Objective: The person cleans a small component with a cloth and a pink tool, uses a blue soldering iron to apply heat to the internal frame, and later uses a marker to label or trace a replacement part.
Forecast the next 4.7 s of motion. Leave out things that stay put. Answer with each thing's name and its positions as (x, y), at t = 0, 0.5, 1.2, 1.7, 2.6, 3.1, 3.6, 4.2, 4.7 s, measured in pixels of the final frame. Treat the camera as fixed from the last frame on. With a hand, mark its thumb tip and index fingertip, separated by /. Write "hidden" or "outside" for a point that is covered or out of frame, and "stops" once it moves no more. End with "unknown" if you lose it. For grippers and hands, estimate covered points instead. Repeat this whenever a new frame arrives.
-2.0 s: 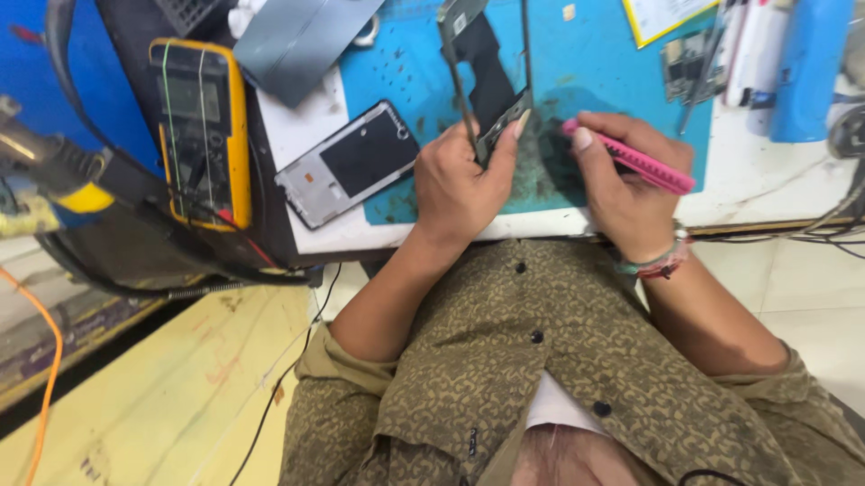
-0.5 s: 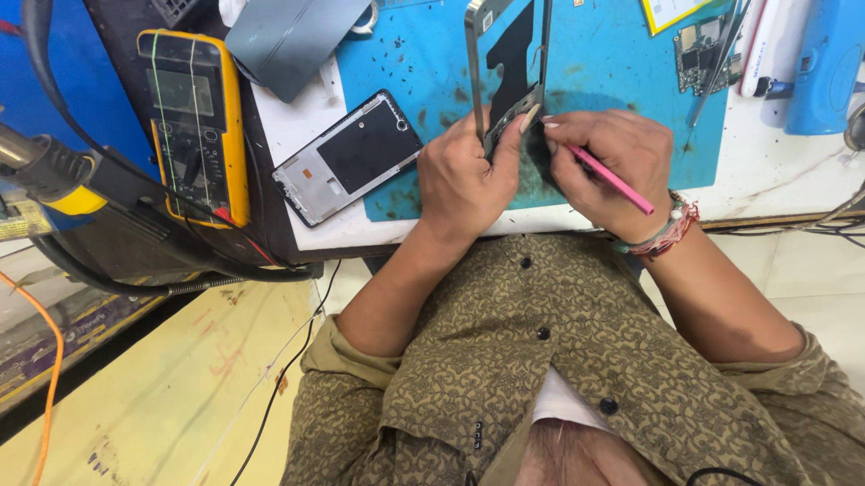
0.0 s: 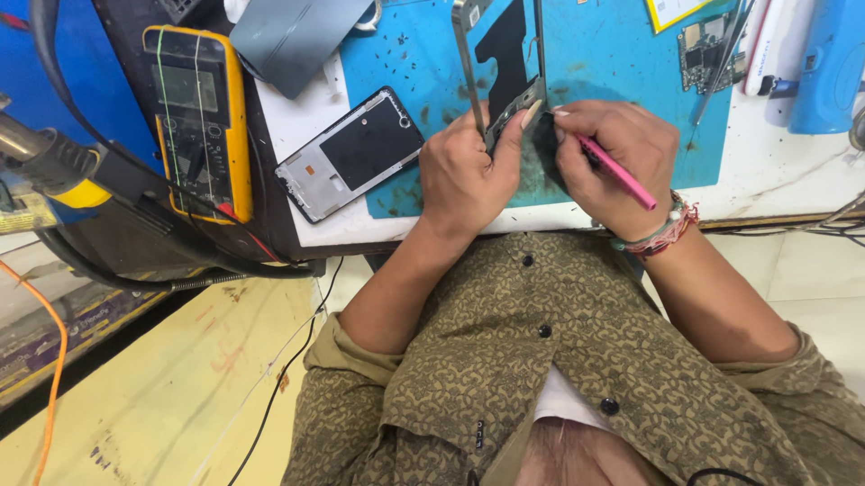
grey phone midframe with black film: (501, 62) (506, 58) (492, 53) (493, 56) (479, 109) (508, 126) (536, 124) (543, 119) (572, 123)
pink craft knife: (611, 166) (613, 165) (633, 148) (606, 173) (710, 117) (716, 145) (731, 136) (681, 97) (575, 27)
left hand: (521, 115)/(500, 121) (521, 117)/(504, 112) (520, 112)/(500, 123) (522, 116)/(503, 129) (548, 188)/(544, 161) (542, 189)/(557, 90) (581, 164)/(532, 48) (582, 161)/(518, 63) (530, 217)/(511, 189)
right hand: (563, 130)/(568, 127) (555, 141)/(556, 131) (569, 120)/(571, 110) (561, 138)/(562, 125) (649, 87)/(666, 59) (671, 121)/(679, 90) (647, 156)/(750, 56) (647, 112)/(667, 79) (558, 76)/(555, 55)

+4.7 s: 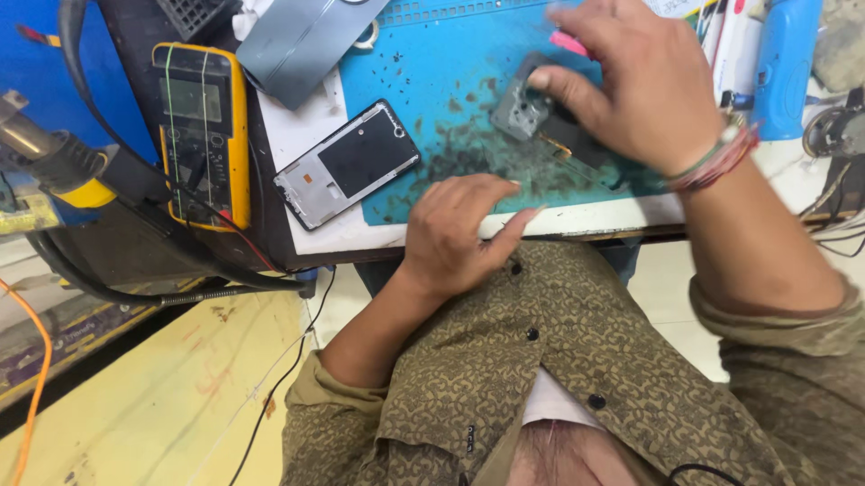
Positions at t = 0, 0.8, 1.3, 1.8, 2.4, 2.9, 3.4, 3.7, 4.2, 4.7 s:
grey phone midframe with black film: (568, 130) (558, 109) (556, 114) (556, 116) (552, 115) stops
left hand: (529, 216)/(512, 189) (545, 199)/(524, 138) (548, 201)/(525, 132) stops
right hand: (556, 87)/(552, 69) (533, 123)/(521, 108) (528, 120)/(514, 111) (542, 110)/(516, 106) (546, 100)/(517, 99) (518, 112)/(511, 98) (521, 108)/(515, 102) (527, 106)/(518, 101) stops

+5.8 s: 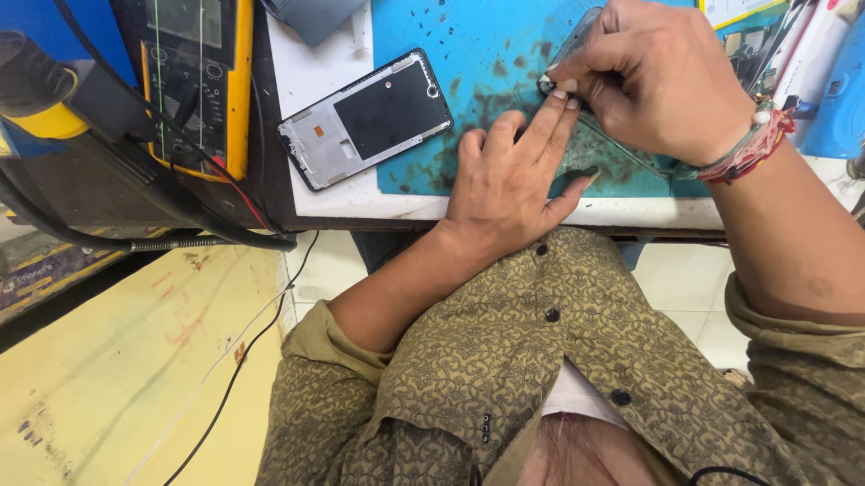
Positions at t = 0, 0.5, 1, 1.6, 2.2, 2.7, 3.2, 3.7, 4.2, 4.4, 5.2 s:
left hand: (584, 180)/(567, 102) (584, 176)/(570, 98) (580, 170)/(567, 99) (580, 168)/(565, 102) (582, 169)/(567, 101) (581, 169)/(567, 101) (580, 168)/(566, 98) (578, 167)/(564, 98) (574, 166)/(565, 97) (570, 166)/(564, 100) (567, 162)/(561, 101)
right hand: (579, 79)/(563, 74) (605, 97)/(559, 77) (592, 75)/(575, 63) (580, 98)/(568, 80) (581, 97)/(572, 84) (587, 95)/(574, 84) (587, 96)/(573, 88) (585, 85)/(568, 83) (588, 84)/(572, 80) (600, 79)/(589, 70) (584, 91)/(563, 84)

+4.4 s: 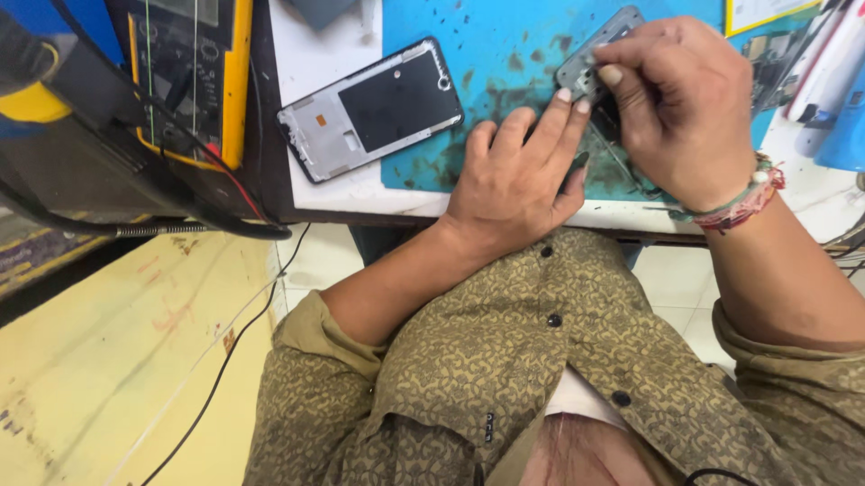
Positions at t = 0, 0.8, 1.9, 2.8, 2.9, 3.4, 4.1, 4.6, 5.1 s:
grey phone midframe with black film: (622, 105) (615, 86) (614, 85) (618, 86) (616, 85) (615, 81) (613, 81) (625, 123) (628, 120)
left hand: (578, 169)/(577, 100) (575, 164)/(572, 101) (571, 165)/(571, 102) (569, 163)/(573, 99) (570, 164)/(573, 100) (568, 164)/(570, 99) (560, 167)/(568, 103) (569, 159)/(559, 85) (569, 154)/(568, 31)
right hand: (615, 80)/(605, 70) (598, 92)/(577, 83) (600, 88)/(585, 79) (602, 82)/(588, 75) (601, 85)/(589, 72) (594, 91)/(573, 79) (594, 95)/(567, 80) (646, 72)/(636, 60) (667, 83)/(662, 78)

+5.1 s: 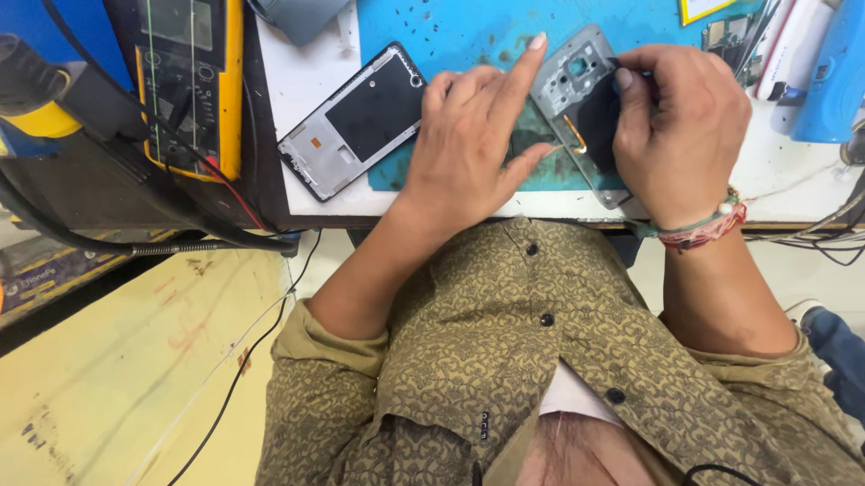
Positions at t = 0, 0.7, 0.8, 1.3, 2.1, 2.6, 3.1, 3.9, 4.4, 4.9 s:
grey phone midframe with black film: (599, 119) (604, 127) (601, 133) (605, 155) (536, 37) (502, 45) (543, 51) (520, 52) (533, 57) (532, 57)
pink craft knife: hidden hidden hidden (704, 164) (692, 181) hidden hidden hidden hidden hidden
left hand: (549, 154)/(534, 38) (541, 161)/(562, 88) (538, 161)/(561, 91) (549, 180)/(574, 69) (538, 86)/(506, 91) (537, 93)/(500, 104) (554, 90)/(527, 67) (489, 67)/(537, 29) (507, 113)/(532, 23) (514, 118)/outside
right hand: (636, 81)/(630, 77) (556, 145)/(551, 132) (548, 149)/(545, 139) (661, 120)/(667, 116) (679, 162)/(694, 155) (598, 131)/(604, 124) (599, 103)/(595, 95) (587, 120)/(585, 104) (580, 121)/(575, 109) (547, 160)/(548, 150)

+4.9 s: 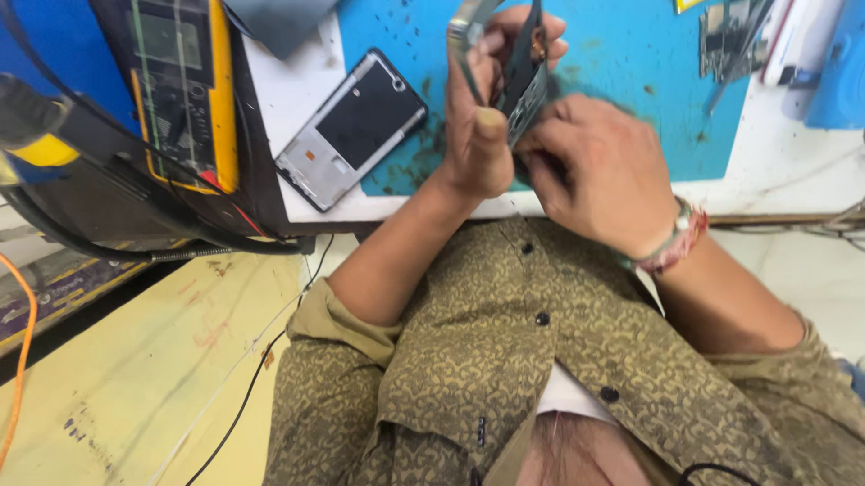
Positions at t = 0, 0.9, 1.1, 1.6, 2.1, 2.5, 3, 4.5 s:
left hand: (490, 128)/(501, 5) (480, 127)/(502, 18) (483, 135)/(495, 16) (477, 129)/(499, 23) (490, 141)/(478, 4) (466, 117)/(501, 21) (482, 124)/(489, 15) (490, 147)/(486, 18)
right hand: (535, 164)/(535, 154) (578, 110)/(561, 102) (574, 116)/(560, 111) (574, 108)/(560, 101) (566, 117)/(558, 109) (572, 100)/(567, 98) (579, 112)/(560, 104) (578, 122)/(563, 113)

